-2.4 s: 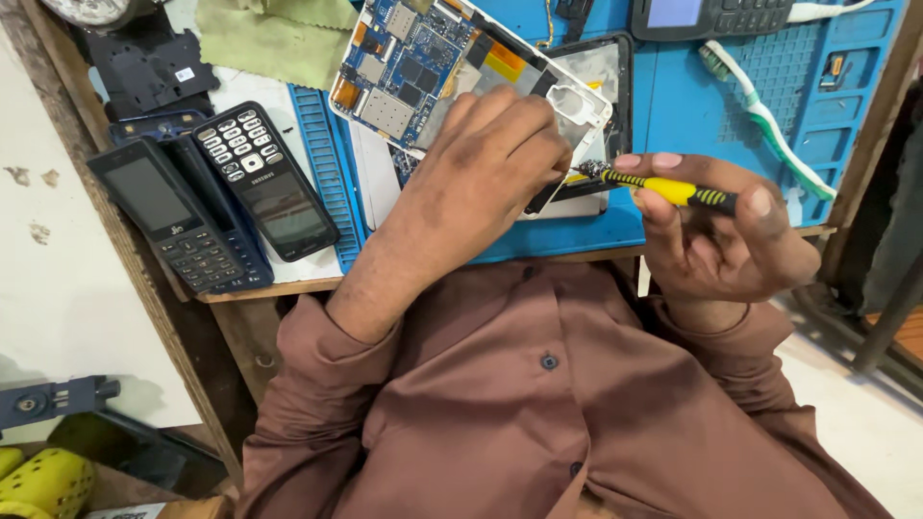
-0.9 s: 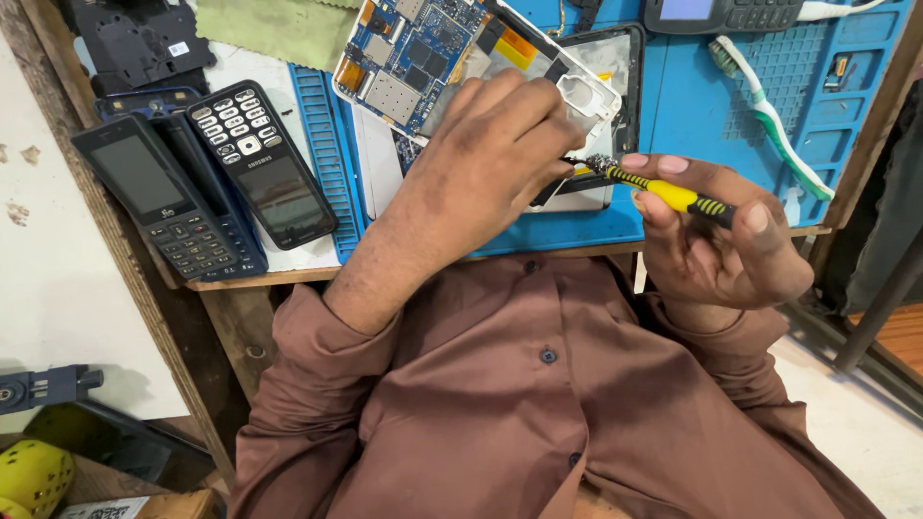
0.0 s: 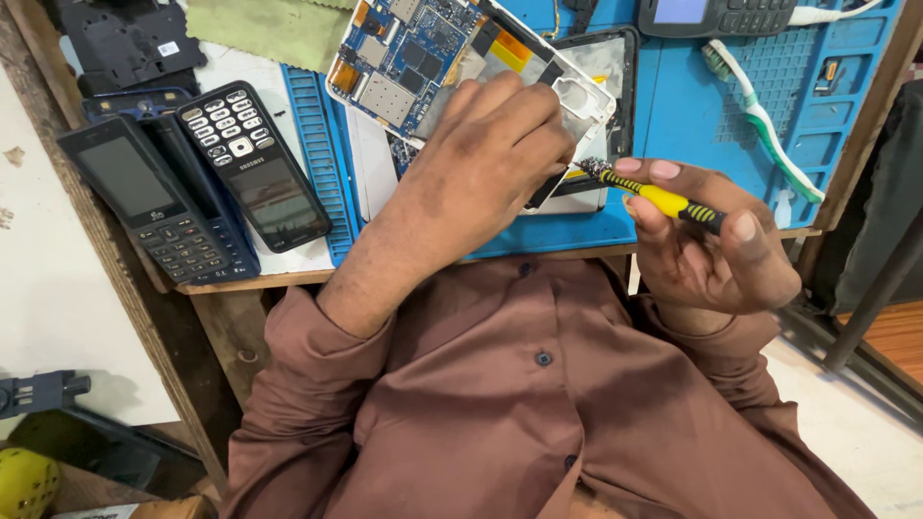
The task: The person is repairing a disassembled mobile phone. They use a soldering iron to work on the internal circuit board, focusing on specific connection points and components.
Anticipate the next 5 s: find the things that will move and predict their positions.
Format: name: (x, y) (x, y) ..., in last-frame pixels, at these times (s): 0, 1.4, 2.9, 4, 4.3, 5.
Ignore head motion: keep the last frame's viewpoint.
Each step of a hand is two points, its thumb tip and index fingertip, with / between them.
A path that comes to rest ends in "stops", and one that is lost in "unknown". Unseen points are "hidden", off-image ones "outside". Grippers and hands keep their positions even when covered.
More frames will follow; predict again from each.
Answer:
yellow and black screwdriver: (662, 199) (638, 188) (673, 184) (669, 144) (650, 157) (655, 147)
left hand: (564, 163)/(557, 155) (552, 169)/(551, 158) (565, 180)/(580, 158) (564, 169)/(562, 143) stops
right hand: (637, 201)/(746, 212) (615, 191)/(708, 190) (645, 194)/(707, 163) (616, 168)/(721, 122) (618, 187)/(694, 148) (633, 162)/(702, 128)

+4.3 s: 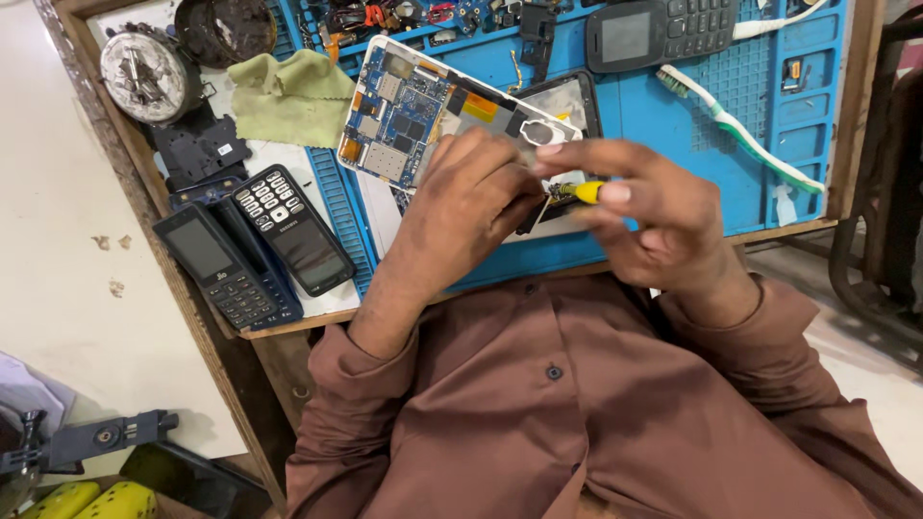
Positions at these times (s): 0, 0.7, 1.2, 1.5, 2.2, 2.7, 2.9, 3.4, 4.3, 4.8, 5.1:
yellow and black screwdriver: (586, 192) (587, 183) (584, 187) (621, 169) (694, 140) (679, 121) (658, 131) (581, 197) (562, 195) hidden hidden
left hand: (536, 206)/(529, 183) (536, 205)/(528, 184) (537, 207)/(530, 180) (536, 203)/(528, 185) (536, 204)/(527, 190) (536, 203)/(529, 190) (535, 202)/(525, 190) (536, 211)/(530, 198) (537, 192)/(524, 181) stops
right hand: (570, 219)/(613, 182) (579, 196)/(614, 165) (569, 205)/(614, 158) (601, 183)/(680, 128) (674, 161)/(779, 94) (665, 124)/(784, 59) (665, 126)/(720, 44) (565, 208)/(559, 179) (578, 207)/(558, 183) (574, 216)/(573, 197) (573, 211)/(572, 192)

